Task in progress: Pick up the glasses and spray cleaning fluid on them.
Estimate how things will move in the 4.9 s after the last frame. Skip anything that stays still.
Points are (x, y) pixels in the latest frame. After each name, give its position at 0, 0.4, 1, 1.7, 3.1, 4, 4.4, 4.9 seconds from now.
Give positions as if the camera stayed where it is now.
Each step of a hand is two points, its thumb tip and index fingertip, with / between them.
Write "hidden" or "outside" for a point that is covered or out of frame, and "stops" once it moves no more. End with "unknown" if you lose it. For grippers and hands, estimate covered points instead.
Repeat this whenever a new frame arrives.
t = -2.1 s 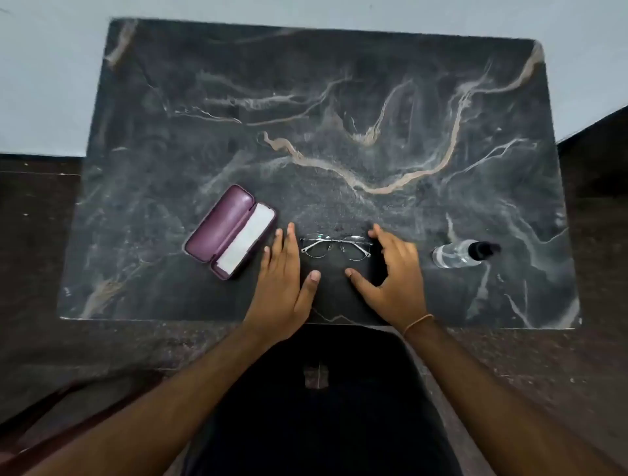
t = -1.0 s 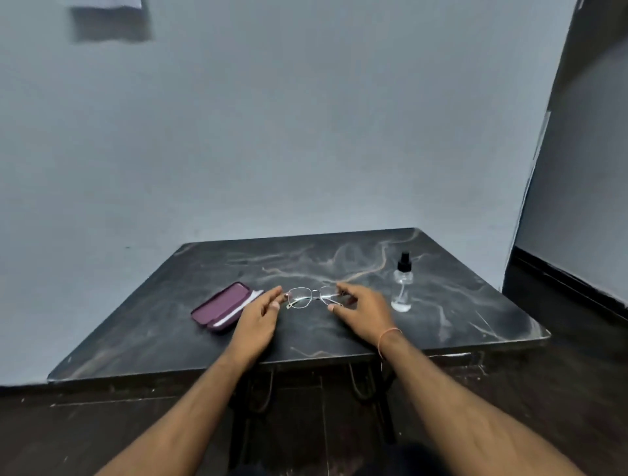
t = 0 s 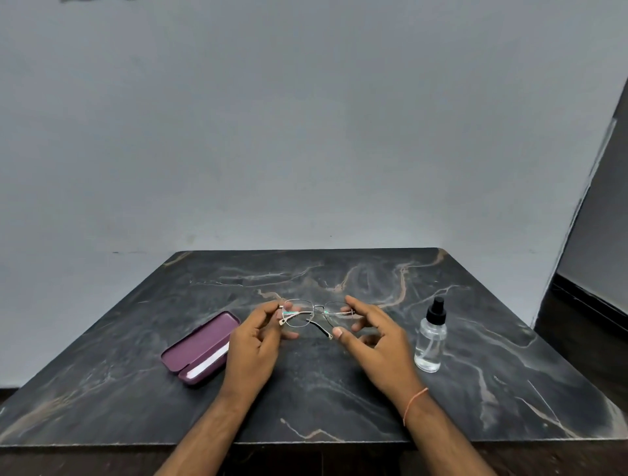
clear spray bottle with black nozzle: (431, 337) (431, 337) (431, 337) (431, 337) (339, 353) (361, 339) (369, 334) (426, 333)
right hand: (337, 332)/(346, 297) (344, 330)/(359, 291) (344, 330)/(354, 297) (345, 328)/(371, 285) (325, 359)/(333, 302) (345, 336)/(351, 298) (353, 329)/(359, 293) (407, 323)/(436, 283)

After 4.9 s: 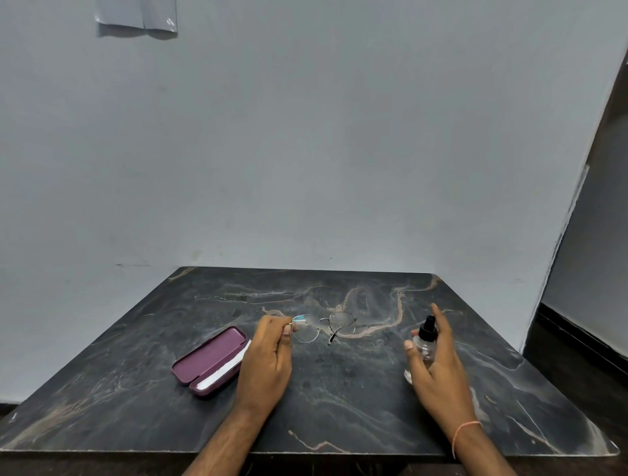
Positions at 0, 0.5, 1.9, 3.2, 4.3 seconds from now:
metal-framed glasses: (324, 326) (318, 321) (342, 381) (308, 348) (317, 332)
left hand: (287, 323)/(299, 326) (281, 320)/(294, 322) (288, 335)/(305, 309) (283, 345)/(289, 325) (295, 319)/(294, 306)
right hand: (406, 342)/(433, 305) (409, 341)/(434, 320) (326, 289)/(314, 294) (368, 306)/(366, 319) (396, 354)/(428, 312)

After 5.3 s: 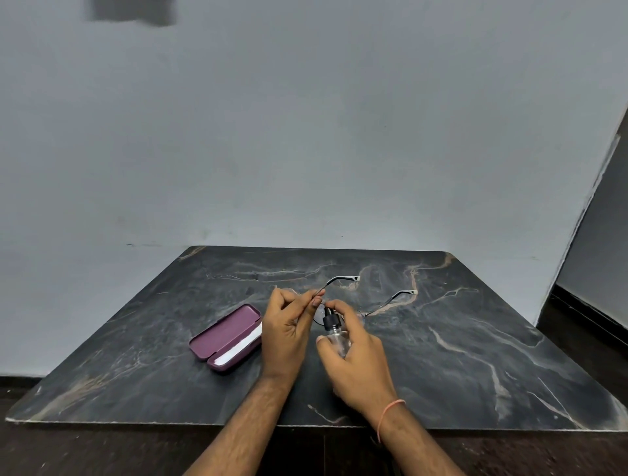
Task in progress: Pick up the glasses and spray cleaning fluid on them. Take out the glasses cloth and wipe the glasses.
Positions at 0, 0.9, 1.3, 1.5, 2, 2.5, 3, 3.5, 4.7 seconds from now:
metal-framed glasses: (336, 315) (337, 312) (337, 313) (336, 312) (337, 314) (340, 320) (352, 311) (356, 324) (357, 324)
clear spray bottle with black nozzle: (338, 340) (375, 335) (387, 342) (425, 339) (449, 326) stops
left hand: (317, 298)/(318, 284) (316, 297)/(316, 282) (315, 296)/(315, 281) (315, 296)/(314, 280) (317, 298)/(316, 283) (325, 305)/(325, 296) (324, 317)/(325, 308) (322, 329)/(328, 322) (223, 331)/(216, 311)
right hand: (324, 338)/(321, 306) (362, 331)/(366, 295) (373, 339)/(373, 300) (415, 329)/(431, 292) (430, 322)/(457, 301) (426, 302)/(402, 328) (414, 340)/(408, 345) (413, 361)/(409, 367) (394, 349)/(390, 323)

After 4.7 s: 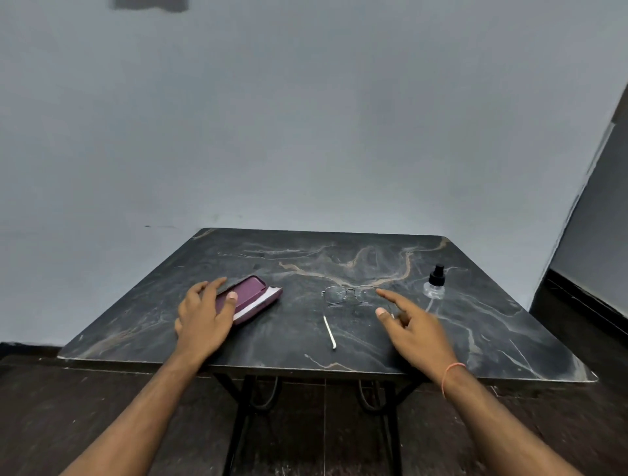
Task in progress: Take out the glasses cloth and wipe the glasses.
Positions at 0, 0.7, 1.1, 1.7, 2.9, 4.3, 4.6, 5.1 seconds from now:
white glasses cloth: (255, 304) (245, 309) (243, 311) (262, 289) (352, 320) (360, 311) (361, 311) (373, 310)
left hand: (232, 293)/(226, 278) (258, 316)/(224, 271) (258, 315)/(224, 269) (255, 310)/(225, 275) (336, 298)/(341, 306) (347, 308)/(347, 307) (310, 309)/(315, 289) (324, 298)/(328, 290)
right hand: (379, 309)/(376, 287) (257, 301)/(263, 301) (253, 307)/(263, 299) (275, 278)/(280, 283) (362, 309)/(366, 287) (357, 303)/(355, 302) (362, 306)/(365, 298) (372, 302)/(372, 296)

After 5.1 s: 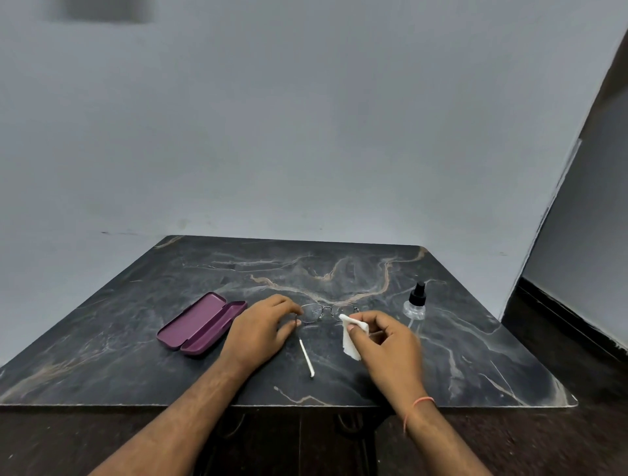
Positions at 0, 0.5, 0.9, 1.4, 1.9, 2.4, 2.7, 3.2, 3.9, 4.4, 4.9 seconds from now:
metal-framed glasses: (328, 312) (326, 321) (327, 321) (327, 324) (327, 321) (326, 317) (325, 315) (321, 300) (323, 291) (323, 297) (322, 298)
white glasses cloth: (352, 336) (326, 316) (316, 321) (317, 326) (319, 320) (314, 320) (313, 319) (332, 326) (309, 307) (302, 301) (301, 300)
left hand: (299, 319)/(303, 309) (305, 321)/(305, 315) (305, 322)/(304, 317) (305, 324)/(305, 319) (306, 322)/(304, 320) (301, 324)/(301, 319) (301, 322)/(301, 317) (294, 307)/(291, 308) (288, 298)/(286, 297) (288, 300)/(285, 300) (286, 303)/(284, 301)
right hand: (351, 325)/(350, 319) (329, 323)/(327, 317) (318, 326)/(317, 328) (315, 324)/(309, 319) (325, 323)/(318, 326) (313, 326)/(312, 330) (316, 323)/(313, 326) (329, 315)/(326, 324) (311, 305)/(305, 300) (309, 311)/(306, 300) (309, 310)/(302, 298)

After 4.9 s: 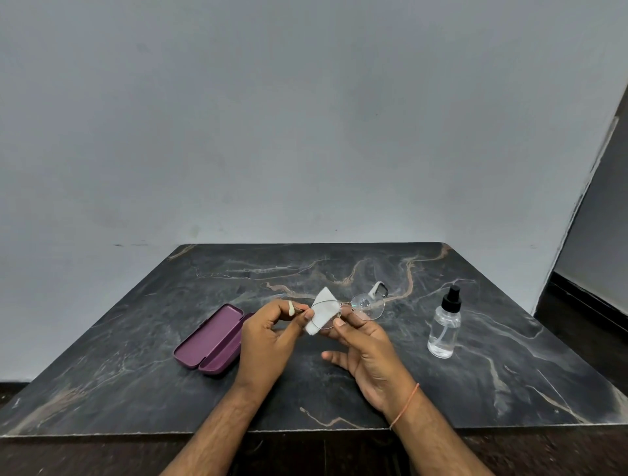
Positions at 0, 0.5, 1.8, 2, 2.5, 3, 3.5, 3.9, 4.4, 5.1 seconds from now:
metal-framed glasses: (345, 307) (344, 305) (345, 297) (343, 294) (343, 297) (344, 299) (343, 299) (338, 302) (326, 301) (326, 307)
white glasses cloth: (323, 311) (321, 314) (334, 316) (324, 317) (322, 322) (321, 324) (324, 326) (333, 324) (356, 305) (346, 314)
left hand: (307, 315)/(305, 312) (307, 314)/(304, 312) (310, 316)/(304, 318) (313, 317)/(307, 319) (314, 317)/(308, 317) (312, 314)/(306, 315) (311, 315)/(306, 314) (306, 308)/(301, 309) (287, 299)/(286, 298) (287, 303)/(287, 303)
right hand: (332, 322)/(324, 309) (331, 322)/(322, 312) (337, 317)/(331, 308) (336, 317)/(324, 310) (335, 318)/(320, 313) (333, 319)/(319, 314) (334, 319)/(318, 314) (330, 323)/(325, 316) (368, 302)/(358, 299) (357, 308)/(344, 306)

